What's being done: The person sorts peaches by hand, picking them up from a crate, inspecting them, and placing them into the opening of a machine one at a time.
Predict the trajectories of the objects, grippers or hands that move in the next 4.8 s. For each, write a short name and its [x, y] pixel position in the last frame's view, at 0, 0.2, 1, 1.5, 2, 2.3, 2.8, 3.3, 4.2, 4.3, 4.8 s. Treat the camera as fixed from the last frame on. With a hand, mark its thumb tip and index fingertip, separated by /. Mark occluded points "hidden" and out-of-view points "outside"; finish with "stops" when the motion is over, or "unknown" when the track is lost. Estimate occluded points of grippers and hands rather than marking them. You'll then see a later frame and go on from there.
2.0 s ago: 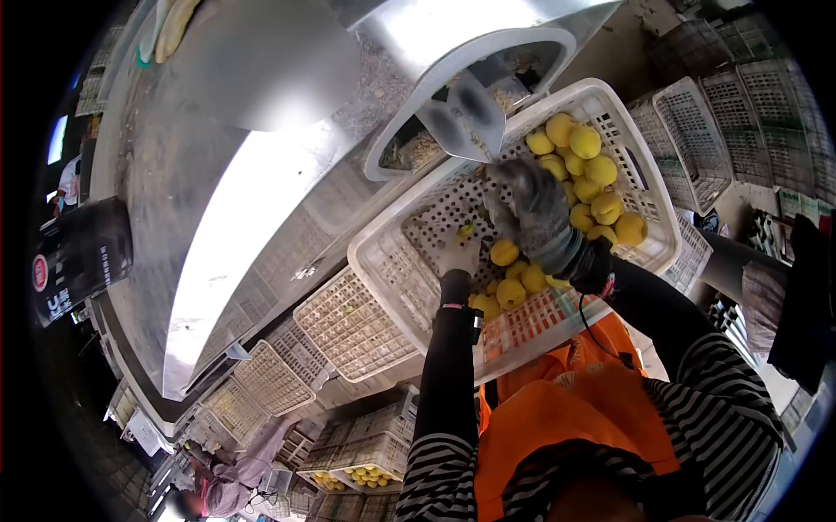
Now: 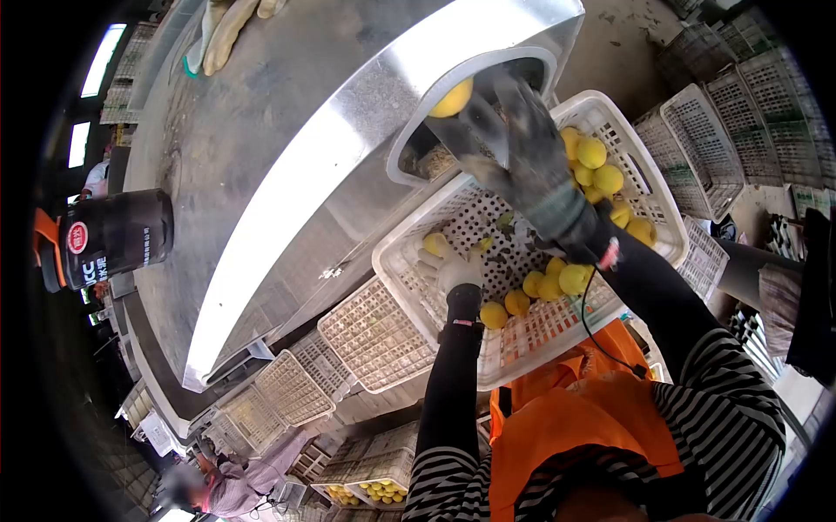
yellow peach: [435, 244] [432, 244] [471, 239] [450, 252] [454, 264] [459, 214] [449, 97] hidden hidden hidden hidden
yellow peach: hidden hidden [521, 259] [512, 267] [517, 236] [453, 105] hidden hidden hidden hidden hidden
yellow peach: hidden hidden hidden hidden hidden hidden hidden hidden [465, 228] [462, 223] [494, 155]
yellow peach: hidden hidden hidden hidden hidden hidden hidden hidden [498, 277] [492, 270] [474, 258]
left hand: [467, 249]/[435, 235] [467, 243]/[431, 229] [473, 250]/[455, 225] [427, 257]/[466, 226] [424, 264]/[451, 234] [428, 213]/[452, 195] [522, 287]/[506, 263] [527, 281]/[516, 251] [490, 251]/[428, 206] [488, 247]/[426, 205] [481, 238]/[441, 197]
right hand: [470, 154]/[491, 93] [528, 213]/[528, 173] [517, 282]/[521, 232] [487, 277]/[524, 205] [487, 266]/[511, 179] [448, 113]/[464, 75] [450, 130]/[472, 86] [541, 273]/[526, 250] [457, 148]/[470, 86] [456, 146]/[468, 81] [472, 169]/[491, 111]

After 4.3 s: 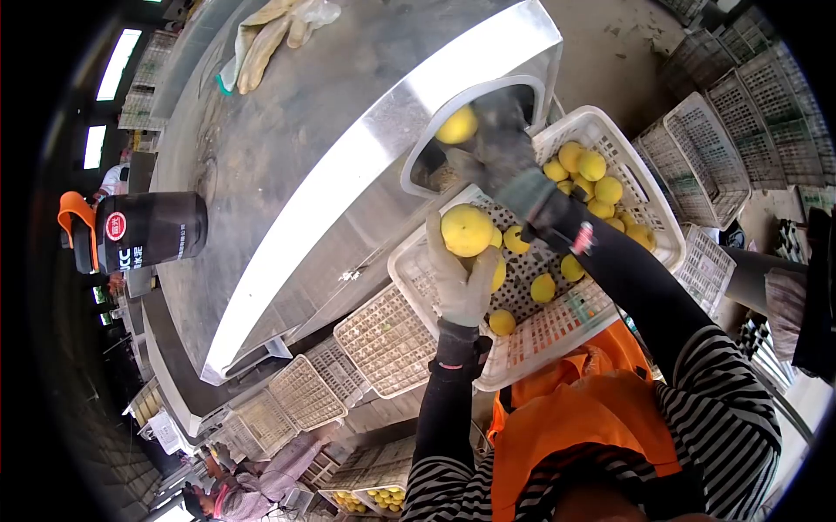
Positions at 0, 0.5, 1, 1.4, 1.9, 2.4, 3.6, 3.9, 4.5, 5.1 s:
white plastic crate: [537, 251] [537, 251] [537, 251] [537, 251] [537, 251] [537, 251] [537, 251] [537, 251] [537, 251] [517, 264]
yellow peach: [466, 230] [492, 169] hidden hidden hidden hidden hidden hidden hidden hidden
yellow peach: [494, 271] [475, 258] [488, 250] [460, 127] hidden hidden hidden hidden hidden hidden
yellow peach: [494, 238] [494, 238] [494, 238] [494, 238] [471, 214] [390, 172] hidden hidden hidden hidden
yellow peach: [517, 239] [517, 239] [517, 239] [517, 239] [514, 235] [450, 131] hidden hidden hidden hidden
yellow peach: [502, 322] [502, 322] [502, 322] [502, 322] [502, 322] [502, 322] [486, 266] [476, 265] [462, 156] hidden
yellow peach: [543, 288] [543, 288] [543, 288] [543, 288] [543, 288] [543, 288] [512, 245] [523, 213] hidden hidden
left hand: [489, 251]/[436, 214] [482, 241]/[447, 206] [444, 245]/[464, 216] [480, 244]/[447, 231] [499, 238]/[478, 227] [456, 243]/[453, 208] [481, 265]/[487, 247] [438, 264]/[472, 238] [467, 248]/[454, 219] [420, 325]/[417, 319]
right hand: [460, 161]/[468, 105] [474, 182]/[489, 130] [478, 269]/[481, 214] [459, 150]/[474, 114] [511, 260]/[520, 224] [449, 157]/[469, 102] [505, 264]/[504, 217] [489, 235]/[523, 172] [464, 174]/[473, 134] [624, 172]/[628, 158]

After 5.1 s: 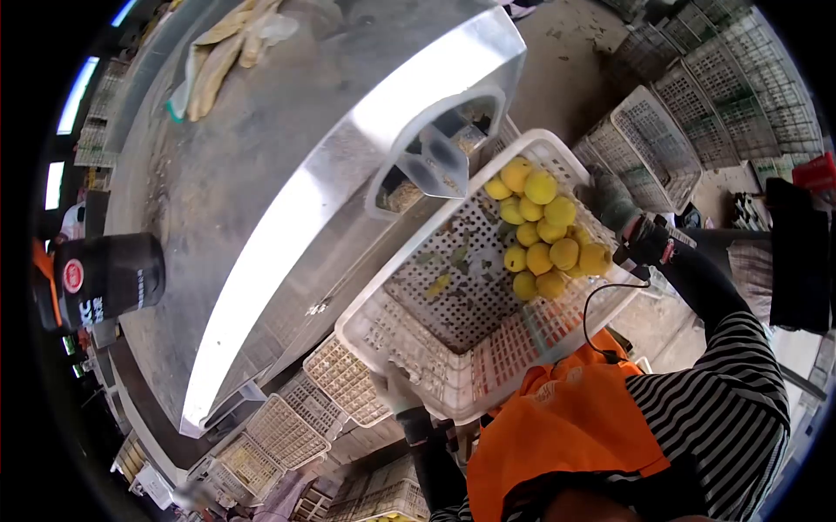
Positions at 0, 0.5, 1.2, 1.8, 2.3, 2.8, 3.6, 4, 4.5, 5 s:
yellow peach: hidden [513, 208] [479, 238] [415, 143] hidden hidden hidden hidden hidden hidden
yellow peach: hidden [423, 280] [449, 264] [425, 253] [470, 260] hidden hidden hidden hidden hidden
yellow peach: hidden hidden hidden hidden hidden hidden [487, 212] [470, 178] hidden hidden
yellow peach: hidden hidden hidden hidden hidden [462, 269] [467, 238] [428, 248] [429, 243] [460, 244]
left hand: [392, 351]/[388, 345] [443, 272]/[408, 264] [436, 267]/[445, 251] [389, 256]/[420, 233] [434, 259]/[444, 221] [465, 260]/[437, 241] [466, 231]/[460, 222] [393, 251]/[424, 225] [391, 245]/[409, 219] [412, 235]/[415, 194]
right hand: [579, 173]/[582, 158] [513, 210]/[512, 182] [470, 259]/[477, 206] [411, 158]/[428, 112] [458, 294]/[466, 202] [494, 188]/[510, 149] [478, 224]/[486, 185] [453, 196]/[485, 140] [418, 180]/[411, 155] [443, 271]/[441, 191]

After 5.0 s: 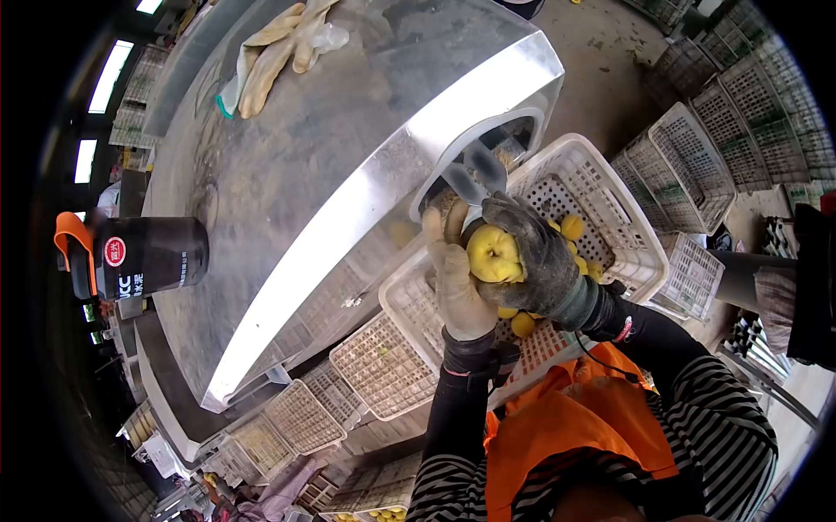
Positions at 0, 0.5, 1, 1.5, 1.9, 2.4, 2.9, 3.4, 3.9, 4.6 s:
yellow peach: hidden [532, 253] [520, 244] [491, 194] [482, 184] hidden hidden hidden hidden hidden
yellow peach: hidden [509, 257] [484, 261] [466, 270] [473, 276] [469, 250] [453, 158] hidden hidden hidden
yellow peach: hidden hidden hidden hidden hidden hidden hidden [567, 227] [521, 251] [503, 225]
yellow peach: hidden hidden hidden hidden hidden hidden hidden [517, 246] [483, 268] [453, 269]
left hand: [453, 242]/[457, 202] [513, 268]/[493, 242] [476, 268]/[495, 253] [470, 287]/[448, 248] [484, 286]/[479, 268] [452, 267]/[446, 227] [477, 269]/[470, 253] [527, 259]/[521, 235] [476, 276]/[497, 258] [461, 283]/[450, 241]
right hand: [478, 277]/[482, 203] [521, 215]/[526, 182] [518, 259]/[509, 218] [486, 219]/[500, 156] [466, 197]/[473, 145] [472, 233]/[493, 181] [443, 162]/[457, 133] [566, 251]/[564, 221] [522, 268]/[513, 226] [493, 238]/[514, 185]

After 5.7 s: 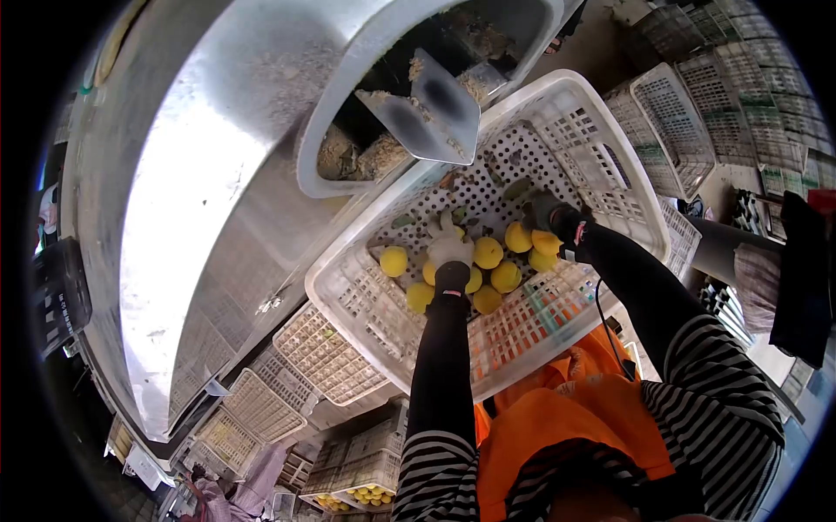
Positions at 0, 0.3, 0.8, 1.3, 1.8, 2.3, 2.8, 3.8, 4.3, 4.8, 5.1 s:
yellow peach: hidden [482, 246] [467, 177] hidden hidden hidden hidden hidden hidden hidden hidden
yellow peach: [456, 235] [440, 254] [412, 287] [428, 156] hidden hidden hidden hidden hidden hidden hidden
yellow peach: hidden [593, 233] [593, 233] [593, 233] [533, 202] [517, 250] [402, 96] hidden hidden hidden hidden
orange-yellow peach: hidden hidden hidden hidden [503, 223] [440, 262] [396, 261] hidden hidden hidden hidden
yellow peach: hidden hidden hidden hidden hidden hidden [508, 308] [508, 308] [502, 252] [397, 75] hidden
yellow peach: hidden hidden hidden hidden hidden hidden hidden [485, 254] [453, 259] [426, 238] [444, 239]
left hand: [466, 232]/[442, 209] [480, 257]/[444, 228] [412, 304]/[369, 245] [448, 252]/[414, 210] [504, 235]/[486, 203] [470, 285]/[460, 238] [366, 281]/[375, 217] [491, 251]/[470, 220] [458, 257]/[459, 237] [367, 245]/[396, 200] [366, 221]/[432, 184]
right hand: [531, 212]/[525, 190] [484, 282]/[472, 207] [437, 202]/[460, 110] [402, 186]/[427, 75] [531, 215]/[531, 183] [497, 317]/[520, 179] [387, 117]/[410, 58] [447, 128]/[476, 68] [495, 275]/[476, 229] [401, 112]/[416, 59] [428, 263]/[452, 111]

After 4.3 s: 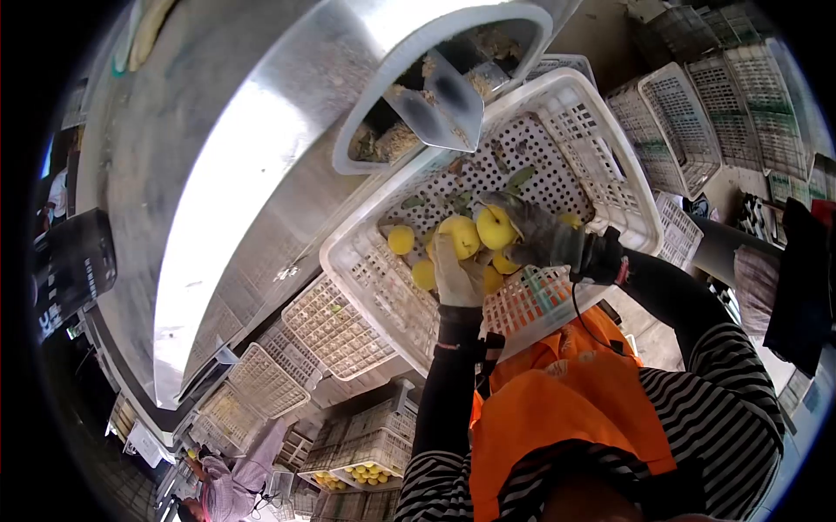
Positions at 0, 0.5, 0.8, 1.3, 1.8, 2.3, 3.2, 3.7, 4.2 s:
yellow peach: [495, 226] [413, 83] hidden hidden hidden hidden hidden hidden hidden
yellow peach: [457, 238] [432, 214] [446, 212] [474, 199] hidden hidden hidden hidden hidden
yellow peach: hidden [518, 286] [518, 286] [518, 286] [514, 253] [510, 219] [443, 117] hidden hidden
yellow peach: hidden [471, 293] [471, 293] [471, 293] [459, 256] [451, 230] [424, 228] [426, 212] [422, 91]
left hand: [462, 236]/[464, 218] [381, 218]/[408, 180] [382, 196]/[439, 167] [401, 198]/[453, 172] [521, 260]/[512, 230] [438, 229]/[442, 205] [391, 224]/[415, 197] [382, 218]/[400, 176] [394, 238]/[392, 223]
right hand: [494, 253]/[479, 210] [414, 104]/[429, 59] [433, 230]/[451, 113] [436, 241]/[438, 121] [527, 194]/[532, 162] [500, 246]/[502, 177] [441, 141]/[453, 79] [430, 171]/[409, 105] [411, 96]/[437, 46]

